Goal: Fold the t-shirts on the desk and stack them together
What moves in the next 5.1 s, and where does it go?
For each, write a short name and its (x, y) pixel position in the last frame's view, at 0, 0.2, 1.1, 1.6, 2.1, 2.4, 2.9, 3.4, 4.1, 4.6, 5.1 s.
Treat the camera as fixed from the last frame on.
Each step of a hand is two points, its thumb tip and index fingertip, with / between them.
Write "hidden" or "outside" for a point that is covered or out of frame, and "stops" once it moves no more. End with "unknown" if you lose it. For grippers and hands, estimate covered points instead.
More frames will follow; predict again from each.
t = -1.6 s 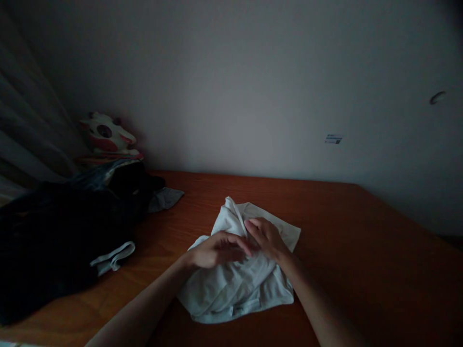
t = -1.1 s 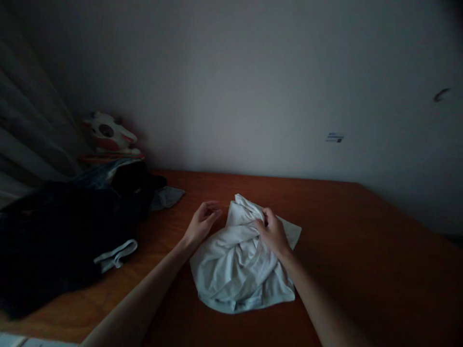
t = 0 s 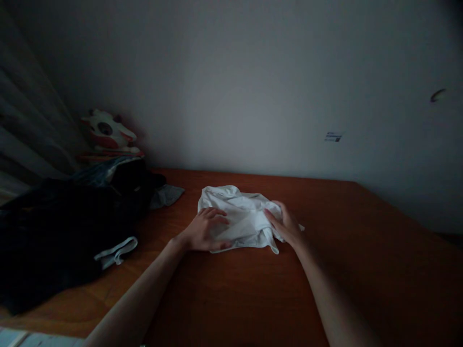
white t-shirt with black print: (241, 219) (240, 215) (243, 208) (236, 236) (252, 255) (248, 257) (246, 253) (250, 264) (242, 214) (244, 220) (242, 222)
left hand: (226, 242)/(228, 224) (219, 234)/(224, 223) (238, 246)/(244, 234) (210, 204)/(212, 201) (227, 223)/(225, 219) (211, 211)/(207, 208) (199, 199)/(197, 197) (201, 250)/(205, 232) (201, 221)/(206, 217) (199, 223)/(209, 218) (221, 236)/(210, 240)
right hand: (267, 213)/(271, 203) (260, 233)/(263, 207) (258, 210)/(263, 211) (254, 236)/(239, 234) (274, 210)/(277, 209) (265, 214)/(266, 215) (281, 206)/(284, 207) (270, 237)/(269, 221) (285, 213)/(283, 210) (270, 225)/(273, 225) (267, 230)/(269, 231)

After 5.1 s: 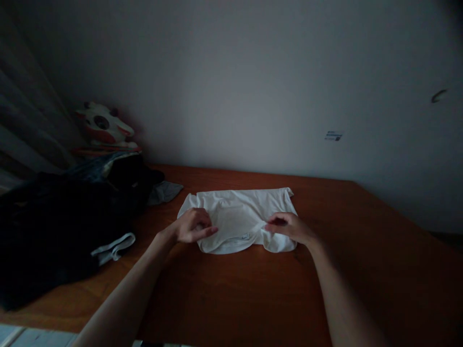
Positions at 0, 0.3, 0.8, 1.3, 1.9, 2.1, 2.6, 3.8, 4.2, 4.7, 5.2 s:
white t-shirt with black print: (240, 220) (241, 219) (241, 219) (239, 218) (241, 234) (236, 244) (231, 230) (232, 230) (233, 226) (235, 235) (233, 233)
left hand: (219, 234)/(208, 237) (220, 250)/(220, 234) (217, 223)/(219, 221) (218, 218)/(213, 212) (210, 222)/(199, 230) (194, 241)/(186, 244) (193, 192)/(194, 191) (217, 249)/(219, 229) (215, 238)/(217, 234) (217, 218)/(214, 227) (217, 224)/(216, 216)
right hand: (265, 228)/(268, 228) (267, 220)/(269, 226) (290, 197)/(288, 203) (266, 215)/(270, 202) (284, 206)/(292, 221) (289, 226)/(297, 237) (278, 205)/(279, 201) (257, 230)/(264, 231) (263, 251)/(266, 246) (303, 215)/(295, 221) (261, 220)/(261, 212)

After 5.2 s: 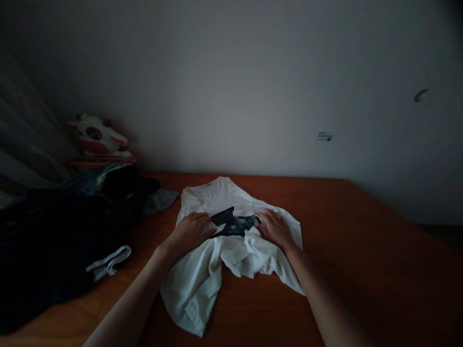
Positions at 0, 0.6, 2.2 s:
white t-shirt with black print: (230, 239) (241, 248) (250, 241)
right hand: (258, 224)/(257, 216) (271, 236)/(271, 232) (289, 223)/(292, 214)

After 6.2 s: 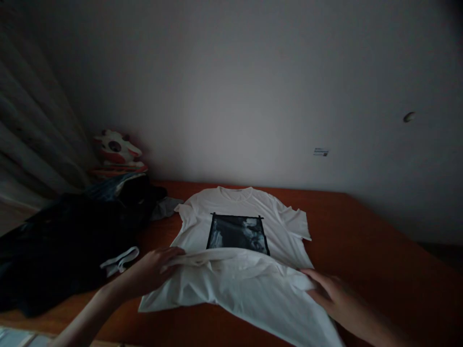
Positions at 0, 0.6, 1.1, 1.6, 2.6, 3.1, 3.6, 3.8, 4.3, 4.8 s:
white t-shirt with black print: (237, 260) (238, 259) (237, 255) (236, 252) (235, 251) (234, 251) (235, 248) (235, 248) (237, 253) (242, 258)
left hand: (178, 265)/(187, 256) (194, 239)/(192, 226) (177, 215)/(177, 210) (182, 224)/(192, 216) unknown
right hand: (305, 288)/(296, 275) (302, 244)/(301, 239) (298, 235)/(299, 228) (256, 225)/(257, 217) (251, 229)/(255, 220) (252, 229)/(255, 220) (253, 225)/(257, 215) (256, 223)/(259, 216) (284, 225)/(292, 221) (298, 227)/(303, 224)

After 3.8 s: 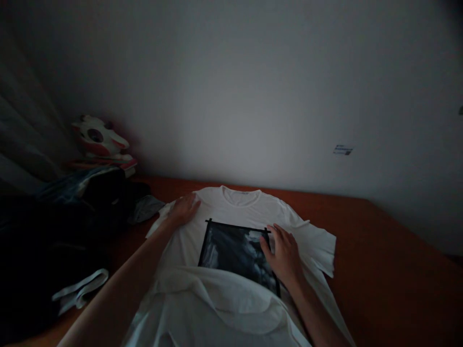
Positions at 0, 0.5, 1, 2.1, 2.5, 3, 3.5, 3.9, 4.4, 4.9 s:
white t-shirt with black print: (235, 268) (237, 274) (243, 282) (241, 286) (239, 282) (240, 285) (241, 286) (241, 289) (246, 288) (246, 288)
left hand: (197, 202)/(196, 196) (177, 218)/(179, 212) (170, 233)/(175, 226) (160, 228)/(148, 227) (157, 220)/(155, 218) (191, 250)/(206, 235) (189, 266)/(204, 253) (193, 254)/(200, 247) (206, 236)/(213, 228) (220, 216)/(214, 205)
right hand: (263, 238)/(266, 227) (297, 241)/(306, 234) (314, 243)/(319, 238) (271, 283)/(269, 286) (211, 274)/(205, 260) (214, 251)/(219, 232) (224, 245)/(224, 234) (231, 247)/(231, 237) (216, 259)/(214, 258) (207, 268)/(208, 265)

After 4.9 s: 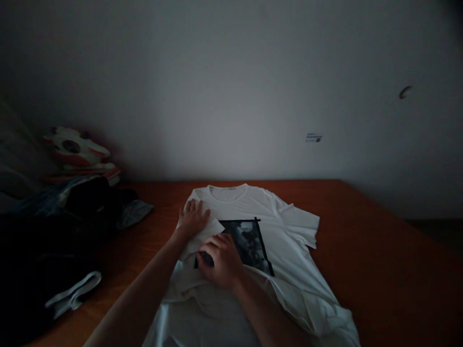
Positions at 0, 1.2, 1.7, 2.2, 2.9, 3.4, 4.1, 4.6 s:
left hand: (209, 212)/(203, 202) (207, 209)/(205, 207) (191, 205)/(196, 208) (195, 204)/(200, 208) (206, 205)/(210, 210) (239, 218)/(234, 219) (239, 221)/(241, 217) (269, 215)/(272, 208)
right hand: (197, 257)/(198, 255) (230, 223)/(226, 226) (306, 215)/(317, 220) unknown

